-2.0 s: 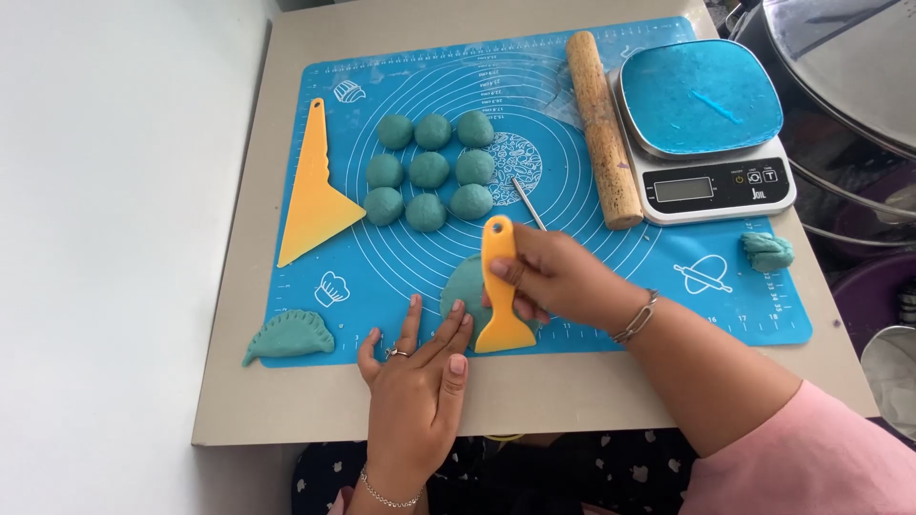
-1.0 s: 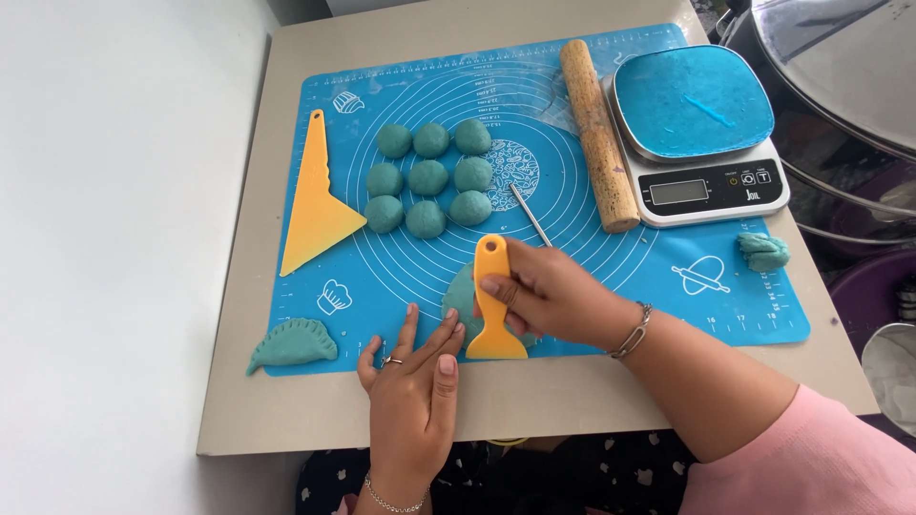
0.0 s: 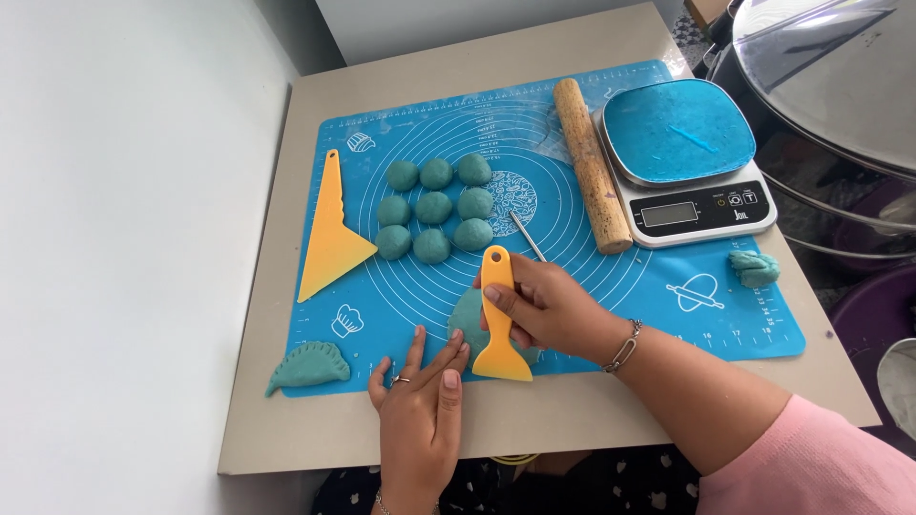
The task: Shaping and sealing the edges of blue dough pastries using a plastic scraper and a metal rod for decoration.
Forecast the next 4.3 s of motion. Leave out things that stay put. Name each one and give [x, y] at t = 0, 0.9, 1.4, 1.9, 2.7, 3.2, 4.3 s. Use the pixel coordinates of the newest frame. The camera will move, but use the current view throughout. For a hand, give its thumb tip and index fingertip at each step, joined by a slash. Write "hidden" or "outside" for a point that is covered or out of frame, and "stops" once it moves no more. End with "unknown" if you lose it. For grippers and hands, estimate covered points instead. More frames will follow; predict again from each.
small yellow plastic scraper: [499, 319] [507, 302] [500, 309] [493, 322] [504, 317] [510, 324] [541, 309]
left hand: [454, 371]/[472, 350] [454, 372]/[472, 350] [455, 372]/[470, 350] [457, 372]/[472, 350] [487, 391]/[492, 364] [486, 392]/[494, 363] [543, 425]/[523, 351]
right hand: [486, 291]/[477, 292] [497, 270]/[504, 277] [488, 281]/[494, 289] [477, 297]/[488, 303] [482, 291]/[493, 300] [493, 306]/[505, 310] [523, 289]/[534, 294]

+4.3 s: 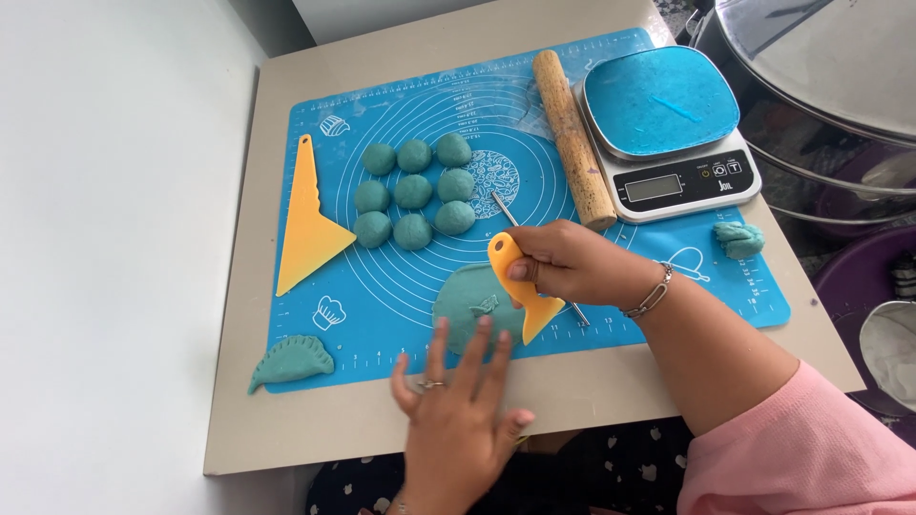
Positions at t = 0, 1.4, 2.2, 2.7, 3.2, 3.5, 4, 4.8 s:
small yellow plastic scraper: [525, 290] [523, 297] [531, 262] [542, 225] [595, 201] [628, 205] [598, 236] [580, 259]
left hand: [530, 409]/[508, 334] [543, 405]/[513, 333] [539, 401]/[513, 339] [544, 394]/[522, 330] [583, 401]/[550, 332] [581, 392]/[560, 315] [454, 383]/[444, 334] [480, 372]/[428, 334]
right hand: [506, 272]/[518, 276] [506, 286]/[500, 282] [506, 235]/[522, 242] [536, 187]/[541, 200] [602, 148]/[588, 156] [627, 142]/[622, 167] [577, 235]/[579, 204] [569, 250]/[587, 235]

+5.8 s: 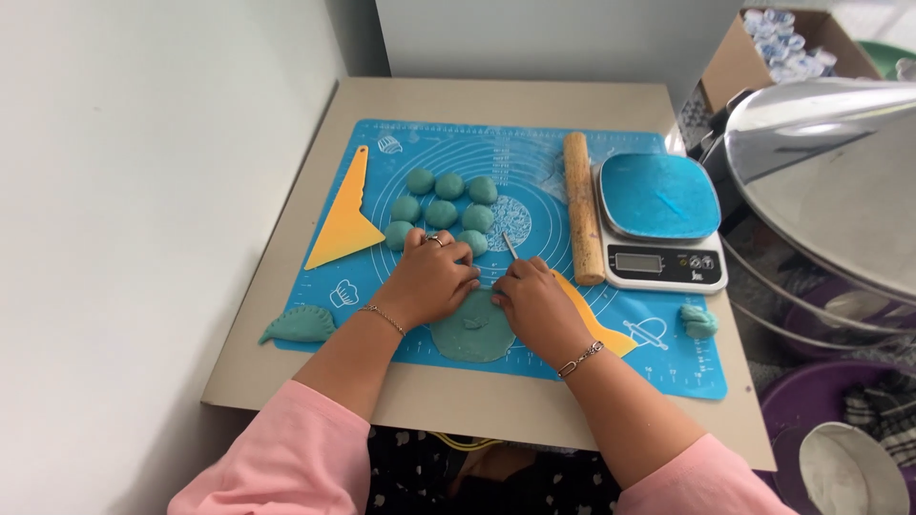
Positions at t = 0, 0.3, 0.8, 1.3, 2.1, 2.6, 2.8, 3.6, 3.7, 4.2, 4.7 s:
thin metal rod: [514, 253] [514, 253] [514, 253] [531, 250] [474, 286] [473, 289] [475, 288] [469, 284] [469, 283] [470, 278] [470, 273]
left hand: [476, 278]/[470, 278] [476, 287]/[474, 287] [460, 259]/[459, 262] [458, 259]/[458, 258] [451, 304]/[444, 300] [445, 307]/[444, 306] [449, 305]/[446, 302] [441, 302]/[435, 302] [441, 300]/[435, 301] [442, 295]/[424, 296] [442, 283]/[423, 296]
right hand: [497, 297]/[497, 291] [494, 290]/[495, 286] [538, 290]/[554, 295] [569, 306]/[576, 303] [520, 308]/[519, 301] [518, 315]/[513, 309] [519, 314]/[517, 308] [517, 307]/[509, 304] [519, 306]/[509, 302] [529, 304]/[515, 300] [533, 303]/[519, 297]

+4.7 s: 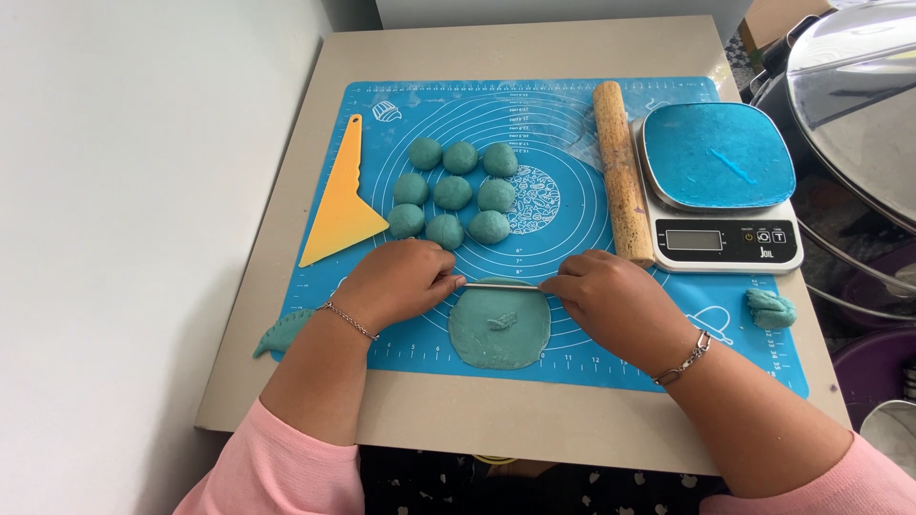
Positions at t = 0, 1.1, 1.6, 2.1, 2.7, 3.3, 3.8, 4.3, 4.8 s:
thin metal rod: [504, 286] [506, 276] [566, 270] [579, 271] [542, 268] stops
left hand: [459, 278]/[436, 293] [465, 265]/[447, 277] [462, 264]/[446, 277] [479, 292]/[475, 280] [490, 291]/[490, 276] [500, 281]/[496, 273] [496, 279]/[496, 277] [490, 290]/[494, 280] [483, 301]/[494, 288]
right hand: [569, 298]/[551, 291] [577, 292]/[552, 280] [631, 292]/[602, 274] [623, 293]/[611, 268] [548, 299]/[534, 288] [539, 299]/[532, 284] [529, 293]/[522, 283] [531, 292]/[520, 283] [539, 311]/[520, 299]

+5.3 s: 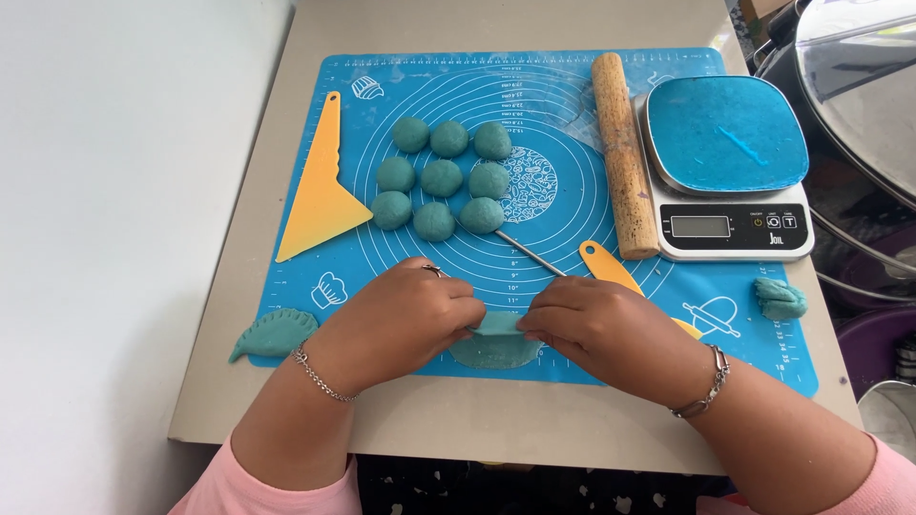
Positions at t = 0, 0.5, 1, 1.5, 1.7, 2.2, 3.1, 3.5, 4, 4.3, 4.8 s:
left hand: [461, 331]/[478, 323] [457, 345]/[475, 342] [461, 349]/[478, 348] [492, 300]/[501, 288] [490, 320]/[498, 297] [490, 319]/[498, 298] [496, 307]/[495, 297] [490, 321]/[496, 302] [488, 315]/[495, 298] stops
right hand: [545, 336]/[524, 329] [542, 354]/[519, 352] [548, 359]/[518, 357] [543, 312]/[515, 301] [550, 317]/[517, 313] [545, 313]/[515, 319] [540, 313]/[506, 327] [549, 312]/[516, 321] stops

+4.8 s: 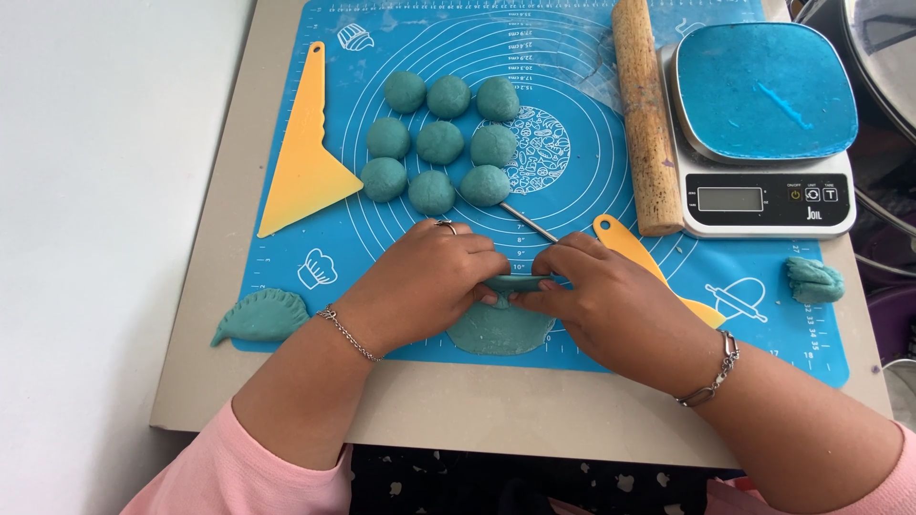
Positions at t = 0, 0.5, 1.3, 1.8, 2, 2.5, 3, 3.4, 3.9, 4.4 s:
left hand: [494, 294]/[502, 277] [496, 290]/[496, 283] [496, 282]/[496, 276] [499, 296]/[492, 278] [500, 291]/[494, 275] [496, 286]/[489, 275] [479, 290]/[474, 299] [465, 323]/[480, 319] [480, 340]/[487, 332] [497, 367]/[491, 337]
right hand: [558, 294]/[524, 303] [552, 305]/[514, 296] [559, 311]/[504, 299] [552, 303]/[506, 295] [539, 300]/[521, 269] [514, 298]/[510, 269] [538, 310]/[523, 301] [544, 323]/[524, 319] [543, 346]/[529, 345] [552, 356]/[527, 344]

